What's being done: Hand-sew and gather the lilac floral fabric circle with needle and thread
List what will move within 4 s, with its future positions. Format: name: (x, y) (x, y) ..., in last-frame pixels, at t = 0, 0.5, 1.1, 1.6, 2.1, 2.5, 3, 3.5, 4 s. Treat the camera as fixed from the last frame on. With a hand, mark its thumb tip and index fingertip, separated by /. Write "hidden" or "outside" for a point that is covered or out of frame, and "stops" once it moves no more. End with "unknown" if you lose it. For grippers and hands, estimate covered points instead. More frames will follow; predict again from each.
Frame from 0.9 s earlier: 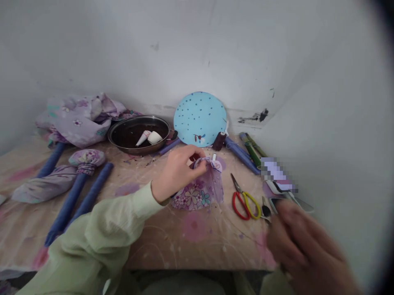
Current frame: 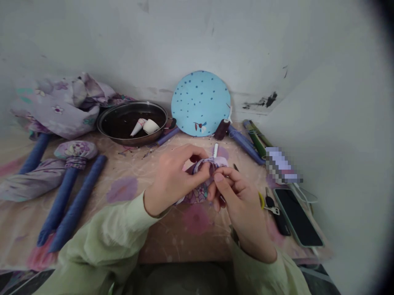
lilac floral fabric circle: (201, 182) (201, 185) (206, 186) (206, 188) (206, 188) (206, 188) (207, 190) (208, 190) (206, 195)
sewing needle with thread: (214, 170) (216, 171) (220, 173) (220, 175) (219, 174) (219, 175) (220, 174) (217, 166) (248, 133)
left hand: (203, 163)/(207, 161) (209, 166)/(211, 168) (215, 174)/(218, 174) (214, 177)/(217, 175) (212, 173)/(215, 171) (213, 172)/(217, 170) (217, 178)/(219, 179) (212, 172)/(216, 174) (214, 184)/(217, 185)
right hand: (215, 173)/(212, 178) (217, 174)/(213, 182) (222, 175)/(218, 182) (220, 178)/(218, 184) (220, 178)/(216, 190) (219, 176)/(216, 187) (219, 177)/(219, 189) (218, 165)/(215, 170) (258, 122)/(255, 126)

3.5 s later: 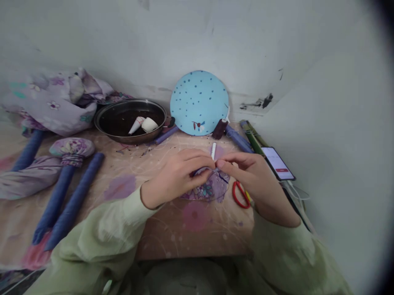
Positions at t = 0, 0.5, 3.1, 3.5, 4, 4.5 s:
lilac floral fabric circle: (207, 186) (206, 190) (195, 167) (191, 171) (191, 172) (198, 172)
sewing needle with thread: (216, 163) (245, 132) hidden hidden hidden (281, 190)
left hand: (212, 169)/(215, 171) (213, 180)/(216, 182) (203, 143)/(205, 132) (200, 146)/(203, 138) (205, 144)/(200, 140) (208, 148)/(207, 144)
right hand: (217, 162)/(214, 167) (255, 122)/(252, 125) unknown

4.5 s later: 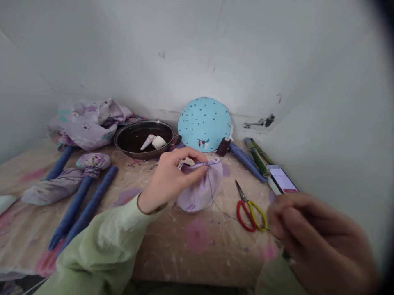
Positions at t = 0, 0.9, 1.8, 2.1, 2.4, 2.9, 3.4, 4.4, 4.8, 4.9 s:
lilac floral fabric circle: (198, 188) (193, 180) (196, 181) (198, 183) (197, 181) (198, 180) (198, 181) (198, 175) (198, 182) (200, 182)
sewing needle with thread: (271, 210) (204, 170) (207, 173) (208, 174) (207, 172) (208, 174) (209, 176) stops
left hand: (207, 168)/(206, 164) (200, 169)/(199, 165) (202, 170)/(207, 170) (199, 173)/(205, 174) (201, 170)/(204, 169) (200, 169)/(205, 168) (197, 171)/(205, 173) (205, 175)/(207, 173) (205, 174)/(208, 173) (207, 177)/(211, 174)
right hand: (264, 208)/(260, 211) (208, 175)/(204, 180) (209, 176)/(206, 182) (209, 177)/(207, 182) (209, 178)/(204, 179) (209, 180)/(207, 186) (211, 179)/(208, 188) stops

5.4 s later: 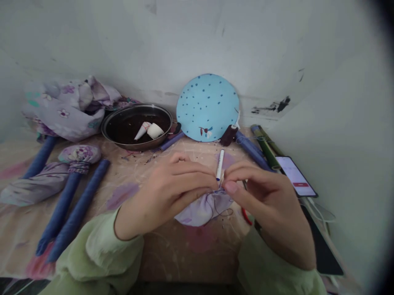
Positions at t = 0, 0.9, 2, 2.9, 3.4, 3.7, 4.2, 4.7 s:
lilac floral fabric circle: (203, 206) (211, 227) (208, 229) (214, 207) (206, 190) (206, 188) (204, 188) (197, 181)
sewing needle with thread: (222, 180) (243, 133) (250, 178) (277, 186) (252, 177) (241, 173) (225, 168) (214, 161)
left hand: (212, 189)/(221, 192) (215, 208)/(222, 212) (209, 204)/(218, 197) (234, 181)/(242, 168) (213, 160)/(214, 157) (212, 159)/(213, 157) (210, 163)/(208, 158) (205, 159)/(202, 155)
right hand: (227, 183)/(225, 188) (253, 128)/(259, 132) (253, 176)/(249, 191) (286, 180)/(276, 194) unknown

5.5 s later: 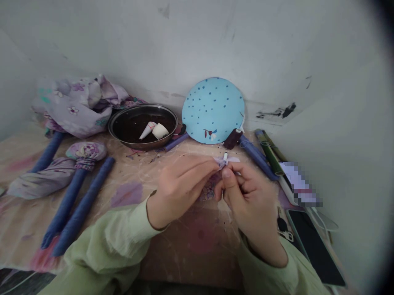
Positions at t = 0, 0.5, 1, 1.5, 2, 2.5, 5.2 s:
lilac floral fabric circle: (211, 183) (214, 181) (218, 184) (214, 192) (210, 198) (209, 208) (235, 217)
sewing needle with thread: (223, 167) (222, 175) (226, 173) (221, 170) (268, 131) (313, 116) hidden
left hand: (212, 173)/(219, 170) (211, 176)/(222, 172) (215, 179)/(224, 176) (215, 178)/(220, 179) (215, 193)/(217, 195) (213, 209)/(216, 214) (239, 188)/(251, 184)
right hand: (223, 171)/(219, 175) (224, 180)/(222, 191) (227, 178)/(225, 191) (223, 170)/(222, 177) (276, 113)/(287, 130) (328, 92)/(322, 118) unknown

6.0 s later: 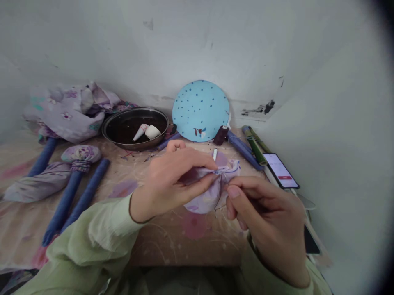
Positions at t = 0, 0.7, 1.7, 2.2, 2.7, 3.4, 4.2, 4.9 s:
lilac floral fabric circle: (207, 192) (211, 196) (212, 198) (206, 200) (203, 200) (201, 207) (208, 217) (216, 192)
sewing needle with thread: (224, 184) (226, 186) (223, 191) (221, 188) (224, 178) (221, 157) (292, 122) (260, 166)
left hand: (216, 175)/(219, 173) (216, 180)/(223, 183) (214, 185)/(220, 184) (215, 183)/(220, 183) (210, 179)/(215, 179) (215, 194)/(220, 196) (202, 198)/(209, 199) (222, 151)/(224, 149)
right hand: (229, 187)/(226, 196) (231, 189)/(226, 200) (226, 195)/(224, 205) (223, 192)/(222, 203) (228, 184)/(227, 182) (228, 152)/(225, 160) (296, 111)/(302, 129) (270, 166)/(262, 176)

